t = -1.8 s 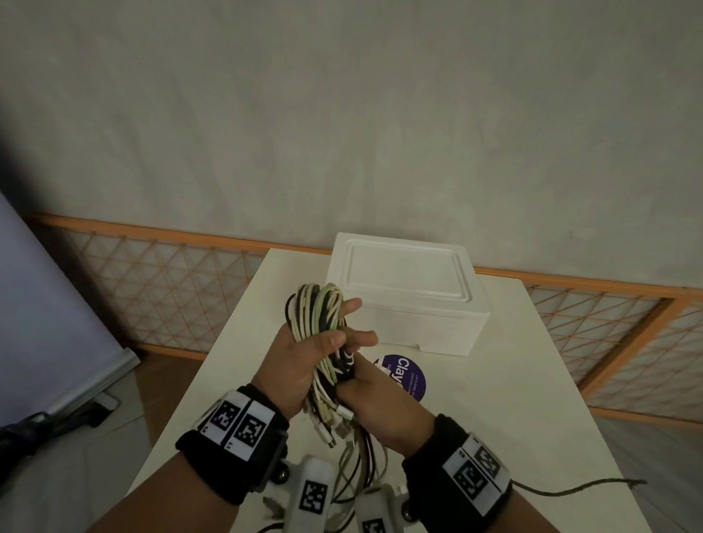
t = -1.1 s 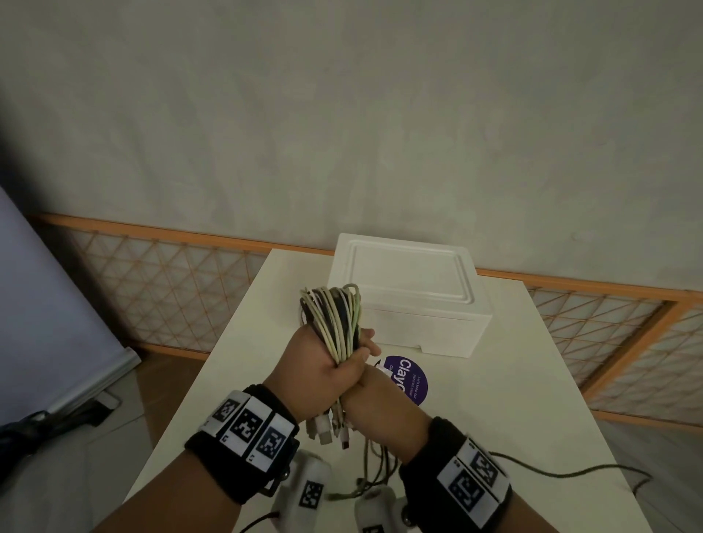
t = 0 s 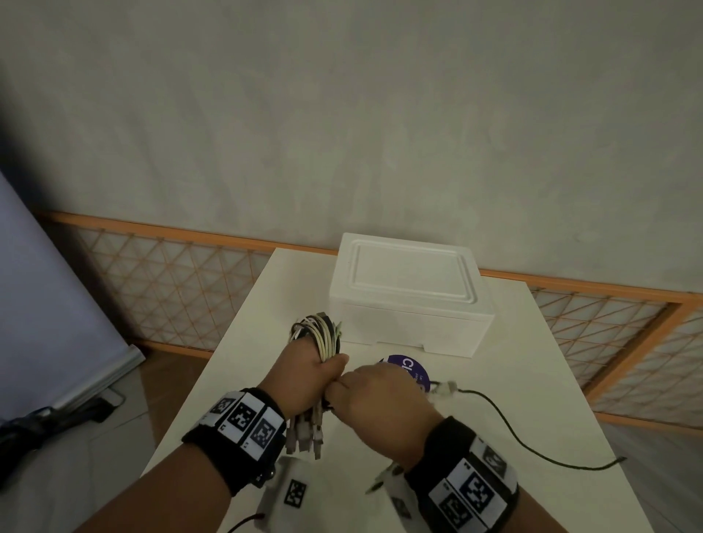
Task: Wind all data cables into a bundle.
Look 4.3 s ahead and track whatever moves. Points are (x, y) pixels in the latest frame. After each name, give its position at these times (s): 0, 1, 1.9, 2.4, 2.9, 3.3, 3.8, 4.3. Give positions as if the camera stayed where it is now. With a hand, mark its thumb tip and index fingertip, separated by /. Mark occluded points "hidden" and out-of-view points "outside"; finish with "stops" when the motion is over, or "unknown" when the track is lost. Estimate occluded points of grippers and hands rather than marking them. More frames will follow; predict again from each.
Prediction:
bundle of black and white data cables: (314, 357) (348, 395) (340, 377) (346, 375) (347, 374) (349, 382) (334, 384) (325, 414)
left hand: (349, 355)/(331, 368) (371, 415)/(368, 400) (339, 398)/(349, 379) (367, 396)/(370, 380) (356, 388)/(360, 375) (362, 377)/(348, 393) (344, 373)/(336, 378) (359, 423)/(359, 414)
right hand: (353, 414)/(351, 411) (344, 391)/(330, 347) (385, 357)/(384, 313) (355, 357)/(358, 369) (357, 346)/(352, 363) (351, 365)/(347, 387) (358, 348)/(347, 321) (353, 386)/(331, 368)

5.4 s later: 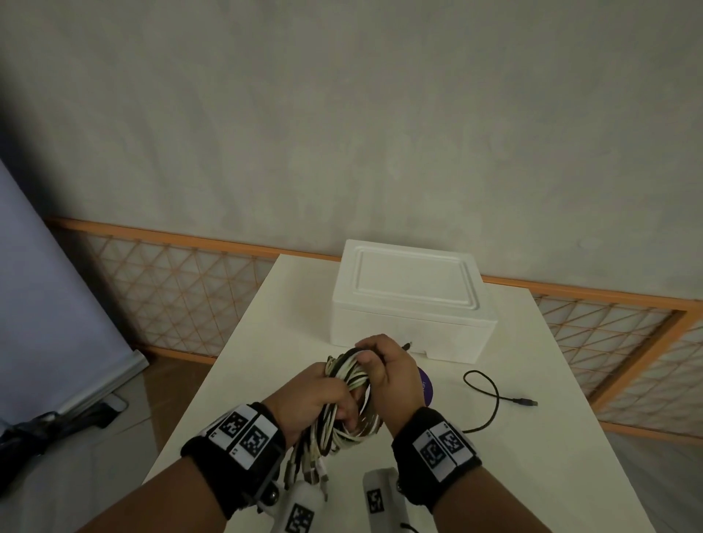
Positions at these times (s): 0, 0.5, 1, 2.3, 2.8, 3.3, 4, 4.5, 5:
bundle of black and white data cables: (343, 401) (323, 380) (344, 388) (339, 373) (331, 369) (325, 357) (334, 409) (334, 408) (352, 405)
left hand: (349, 412)/(347, 402) (318, 401)/(306, 394) (344, 412)/(337, 405) (346, 376)/(364, 355) (337, 354)/(351, 332) (334, 338)/(344, 330) (350, 374)/(353, 398) (360, 426)/(359, 415) (356, 430)/(362, 417)
right hand: (358, 350)/(355, 351) (394, 380)/(403, 327) (366, 386)/(353, 333) (382, 336)/(362, 332) (372, 400)/(365, 335) (375, 400)/(360, 392) (348, 384)/(339, 378) (333, 393)/(340, 380) (371, 353)/(360, 344)

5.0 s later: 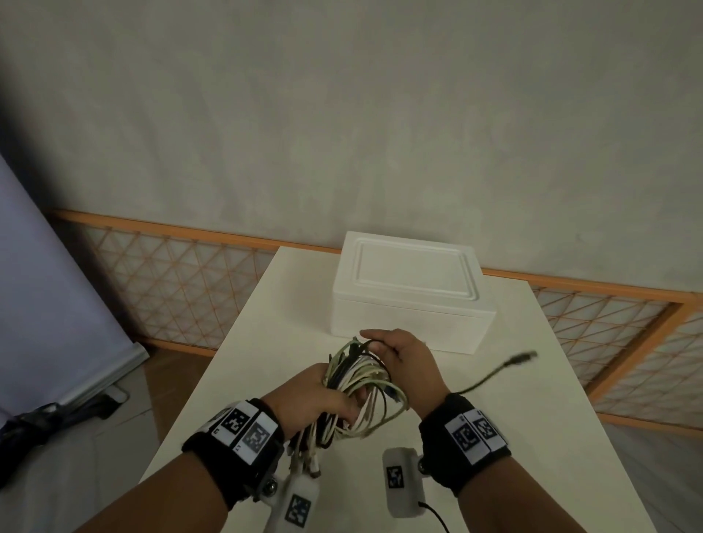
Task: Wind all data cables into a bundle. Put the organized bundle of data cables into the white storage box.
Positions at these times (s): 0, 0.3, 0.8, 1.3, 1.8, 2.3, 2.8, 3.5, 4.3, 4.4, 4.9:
bundle of black and white data cables: (354, 391) (350, 383) (322, 348) (323, 356) (335, 402) (352, 404) (349, 386) (360, 380) (357, 389) (358, 389) (347, 391)
left hand: (358, 415)/(364, 403) (354, 399)/(362, 388) (327, 323)/(326, 332) (338, 344)/(342, 346) (335, 329)/(362, 358) (371, 429)/(366, 415) (357, 386)/(371, 363) (363, 370)/(369, 366) (354, 391)/(355, 391) (355, 392)/(355, 392) (344, 392)/(347, 394)
right hand: (372, 342)/(361, 333) (373, 367)/(361, 351) (364, 405)/(362, 407) (356, 416)/(359, 427) (315, 355)/(324, 353) (347, 333)/(342, 342) (356, 342)/(347, 347) (362, 322)/(378, 352) (363, 394)/(366, 383) (368, 395)/(377, 384) (363, 371)/(371, 355)

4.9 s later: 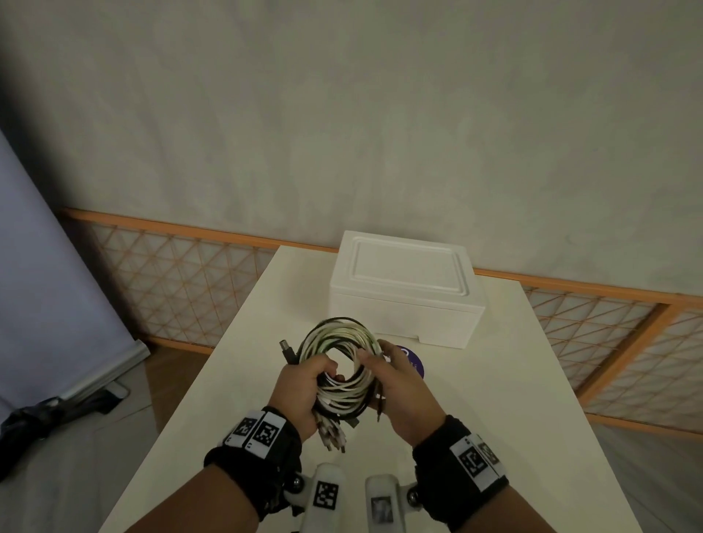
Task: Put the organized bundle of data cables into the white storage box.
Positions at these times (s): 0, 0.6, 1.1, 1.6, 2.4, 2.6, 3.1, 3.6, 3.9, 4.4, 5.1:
bundle of black and white data cables: (341, 371) (328, 368) (310, 346) (315, 345) (317, 371) (326, 377) (322, 376) (321, 355) (318, 365) (317, 369) (315, 361)
left hand: (337, 373)/(340, 374) (327, 369)/(325, 377) (315, 347)/(313, 356) (315, 325)/(335, 346) (326, 370)/(331, 362) (330, 376)/(344, 364) (324, 372)/(333, 367) (318, 352)/(327, 348) (314, 362)/(317, 360) (317, 363)/(322, 367) (315, 353)/(313, 362)
right hand: (355, 352)/(364, 341) (356, 400)/(369, 378) (327, 387)/(314, 366) (325, 371)/(316, 367) (327, 361)/(312, 319) (329, 364)/(328, 334) (334, 363)/(335, 352) (327, 363)/(333, 335) (328, 367)/(328, 361) (322, 371)/(319, 364) (323, 362)/(313, 350)

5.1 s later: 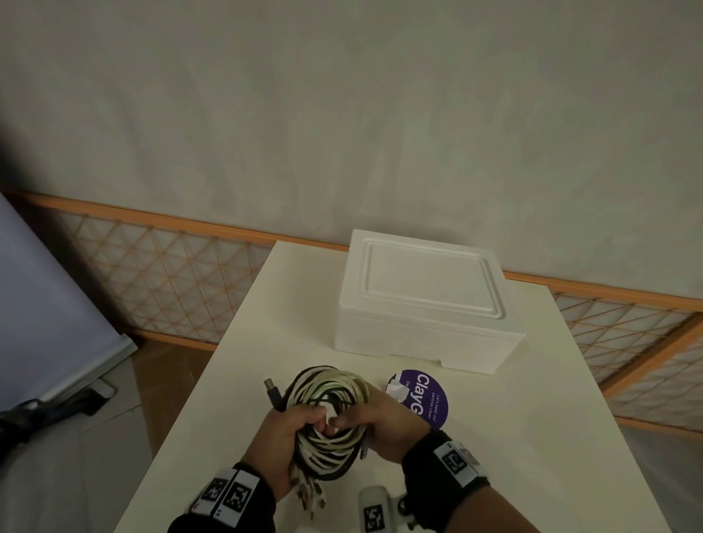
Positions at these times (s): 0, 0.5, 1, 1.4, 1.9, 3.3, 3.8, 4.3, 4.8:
bundle of black and white data cables: (325, 422) (283, 410) (316, 390) (389, 404) (404, 402) (384, 382) (371, 379) (369, 376) (388, 370)
white storage box drawer: (425, 344) (426, 346) (437, 398) (437, 398) (437, 398) (437, 398) (437, 398) (437, 398) (427, 388)
left hand: (325, 415)/(323, 430) (277, 403)/(275, 422) (305, 382)/(301, 398) (399, 411)/(416, 387) (416, 394)/(427, 383) (373, 456)/(368, 413) (370, 469)/(366, 423) (366, 460)/(370, 424) (366, 429)/(370, 402)
right hand: (335, 421)/(320, 399) (408, 351)/(409, 351) (414, 455)/(410, 459) (389, 406)/(380, 306) (407, 379)/(381, 330) (371, 367)/(355, 333) (382, 406)/(349, 370) (378, 409)/(345, 374) (403, 341)/(384, 330)

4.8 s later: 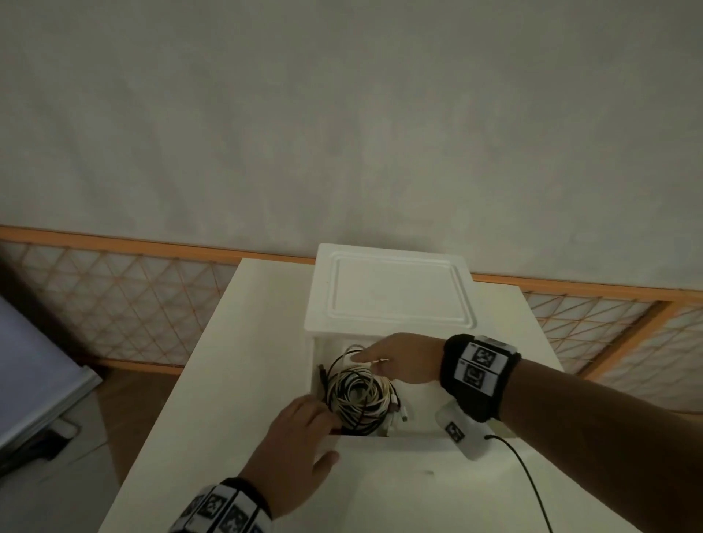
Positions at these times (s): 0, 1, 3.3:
white storage box drawer: (401, 409) (395, 373) (390, 356)
left hand: (336, 464)/(339, 434) (325, 370)/(322, 325) (353, 353)/(343, 349)
right hand: (372, 363)/(352, 352) (450, 362)/(510, 362) (439, 309)/(449, 337)

